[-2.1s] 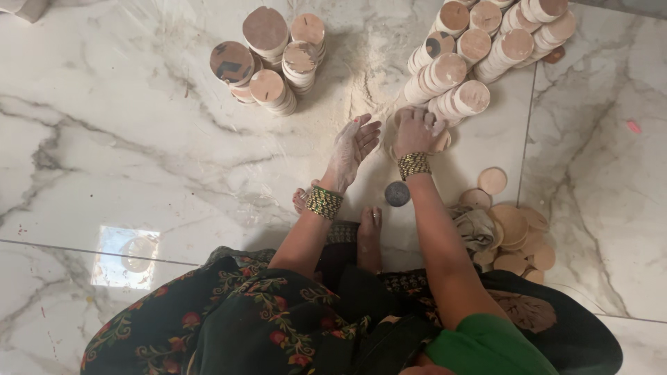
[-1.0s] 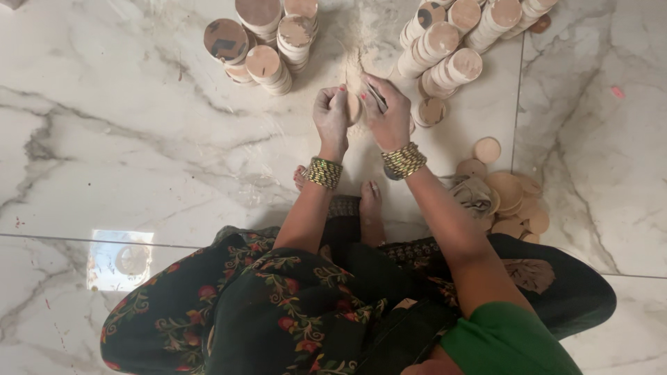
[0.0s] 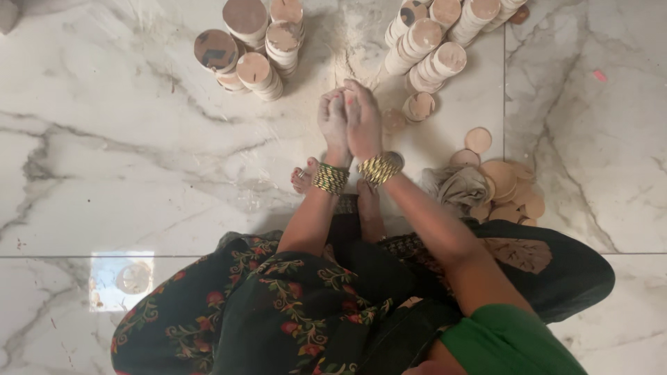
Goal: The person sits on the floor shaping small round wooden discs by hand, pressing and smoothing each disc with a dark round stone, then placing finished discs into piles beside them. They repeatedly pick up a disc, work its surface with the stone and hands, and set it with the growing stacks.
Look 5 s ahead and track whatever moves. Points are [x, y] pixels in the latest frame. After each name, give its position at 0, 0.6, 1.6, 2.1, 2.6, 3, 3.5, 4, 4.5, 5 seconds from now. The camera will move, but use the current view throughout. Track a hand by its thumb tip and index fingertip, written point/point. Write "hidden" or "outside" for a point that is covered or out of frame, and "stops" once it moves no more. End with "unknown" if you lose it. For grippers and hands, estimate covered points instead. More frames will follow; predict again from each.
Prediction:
small stack of wooden discs: hidden hidden [353, 102] [361, 108] [370, 114] [346, 102] [340, 99] [302, 1] [289, 11] [290, 9]
left hand: [338, 91]/[343, 87] [325, 96]/[331, 90] [342, 94]/[344, 92] [353, 95]/[358, 103] [365, 94]/[360, 92] [341, 95]/[341, 96] [332, 89]/[331, 77] [320, 91]/[308, 89] [320, 94]/[313, 91] [347, 89]/[349, 82]
right hand: [351, 95]/[348, 86] [338, 107]/[338, 91] [370, 91]/[358, 77] [355, 83]/[351, 74] [358, 72]/[345, 75] [352, 88]/[340, 78] [346, 115]/[335, 86] [305, 24]/outside [315, 15]/outside [395, 113]/[390, 99]

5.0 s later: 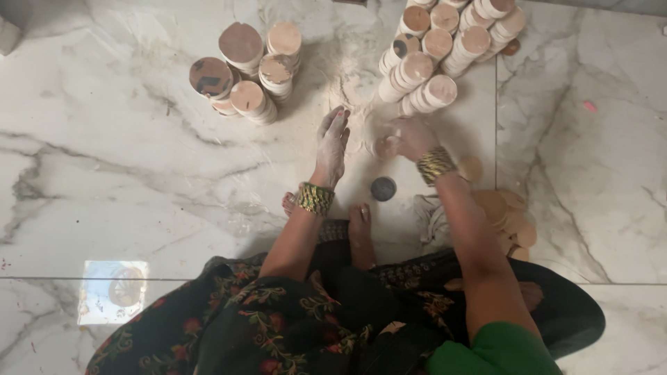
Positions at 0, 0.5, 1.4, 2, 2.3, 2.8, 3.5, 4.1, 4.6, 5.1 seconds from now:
small stack of wooden discs: [382, 147] [379, 144] [360, 121] [335, 119] [347, 120] hidden hidden [366, 125] hidden hidden
left hand: [340, 114]/[342, 107] [326, 109]/[327, 101] [354, 102]/[369, 94] [341, 105]/[343, 109] [347, 111]/[353, 110] [326, 106]/[327, 101] [345, 111]/[350, 115] [360, 112]/[359, 109] [343, 110]/[341, 110] [333, 112]/[338, 111]
right hand: [388, 139]/[383, 124] [383, 155]/[375, 137] [366, 128]/[361, 103] [343, 113]/[337, 94] [350, 109]/[350, 85] [328, 120]/[322, 106] [327, 89]/[313, 88] [363, 80]/[351, 100] [341, 126]/[347, 114] [338, 120]/[338, 98]

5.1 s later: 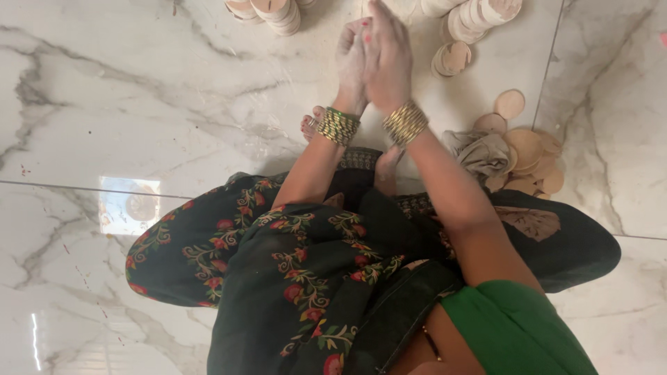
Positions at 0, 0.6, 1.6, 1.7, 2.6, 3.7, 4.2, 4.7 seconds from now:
small stack of wooden discs: hidden hidden [376, 39] [374, 33] outside outside stops
small stack of wooden discs: [454, 57] [454, 57] [454, 57] [454, 57] [454, 57] [451, 60] [389, 36] [373, 29]
left hand: [363, 27]/[368, 25] [382, 31]/[386, 29] [365, 19]/[367, 4] [365, 20]/[367, 3] [234, 1]/outside [382, 13]/outside [395, 26]/[379, 20] [376, 20]/[381, 11]
right hand: [371, 34]/[374, 7] [379, 3]/outside [375, 60]/[366, 23] [375, 60]/[367, 23] [273, 12]/outside [434, 65]/[464, 50] [411, 23]/[391, 21] outside

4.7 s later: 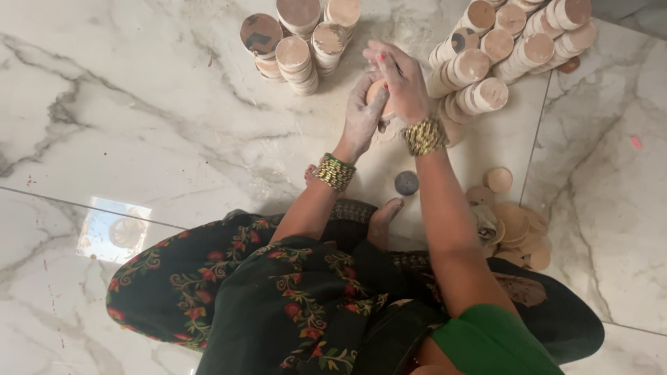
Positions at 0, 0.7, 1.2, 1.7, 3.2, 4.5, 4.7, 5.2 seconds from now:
small stack of wooden discs: [379, 98] hidden hidden [388, 98] hidden [352, 67] [330, 30] [314, 21]
dark grey sanding piece: hidden hidden hidden [423, 92] hidden hidden hidden [350, 82]
left hand: [383, 91]/[387, 85] [358, 84]/[365, 81] [360, 91]/[367, 87] [378, 79]/[385, 75] [366, 82]/[369, 87] [269, 50]/[254, 41] [269, 47]/[266, 38] [277, 53]/[274, 34]
right hand: [380, 56]/[375, 40] [363, 106]/[368, 79] [361, 102]/[365, 75] [450, 69]/[420, 57] [365, 96]/[374, 68] [352, 86]/[364, 54] [331, 53]/[342, 19] [357, 50]/[346, 54]

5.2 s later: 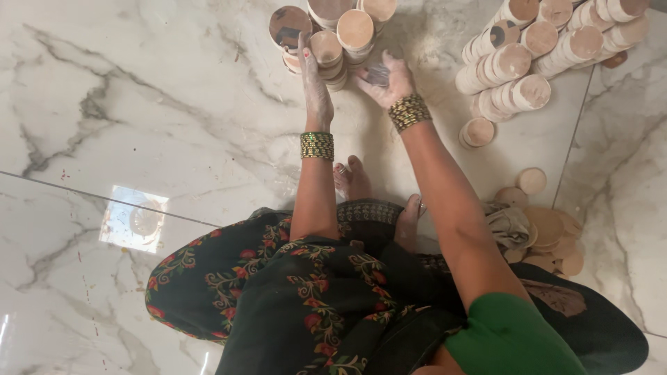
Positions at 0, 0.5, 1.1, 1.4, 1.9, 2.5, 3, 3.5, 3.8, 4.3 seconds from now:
small stack of wooden discs: [478, 132] [478, 132] [475, 129] [474, 127] [448, 121] [420, 114] hidden hidden hidden hidden
dark grey sanding piece: [377, 76] [364, 62] hidden hidden hidden hidden hidden hidden hidden hidden
left hand: [305, 47]/[302, 28] [306, 47]/[302, 28] [338, 48]/[326, 23] [364, 60]/[359, 42] [410, 87]/[413, 77] [412, 96]/[416, 96] [399, 88]/[401, 89] [393, 87]/[397, 84] [393, 81]/[398, 84] [392, 83]/[407, 72]
right hand: [386, 43]/[374, 48] [367, 26]/[358, 25] [442, 119]/[454, 109] [452, 133]/[479, 117] [437, 119]/[451, 98] [422, 96]/[422, 86] [406, 81]/[402, 72] [410, 88]/[402, 79] [408, 71]/[397, 60] [407, 74]/[402, 54]

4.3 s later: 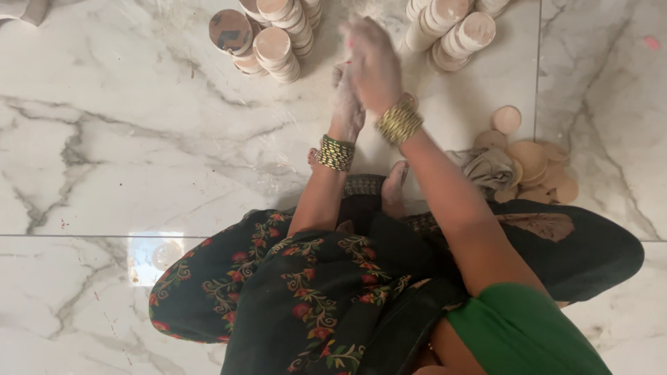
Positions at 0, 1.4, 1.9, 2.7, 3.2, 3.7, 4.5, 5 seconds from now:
small stack of wooden discs: hidden [384, 79] [379, 81] [371, 83] [276, 97] [269, 90] stops
small stack of wooden discs: [403, 104] [403, 104] [403, 104] [403, 104] [403, 104] [399, 104] [382, 78] [374, 82]
dark grey sanding piece: hidden [387, 47] [390, 59] [395, 74] [422, 75] [414, 79] [402, 86] hidden
left hand: [346, 60]/[357, 46] [373, 63]/[372, 56] [354, 56]/[359, 57] [356, 68]/[361, 65] [269, 101]/[255, 97] [310, 86]/[293, 80] [362, 76]/[359, 68] [367, 66]/[375, 70]
right hand: [351, 47]/[343, 28] [390, 27]/[363, 27] [355, 71]/[359, 43] [402, 51]/[385, 50] [428, 50]/[414, 47] [389, 117]/[398, 93] [384, 87]/[382, 65] [382, 77]/[374, 56]

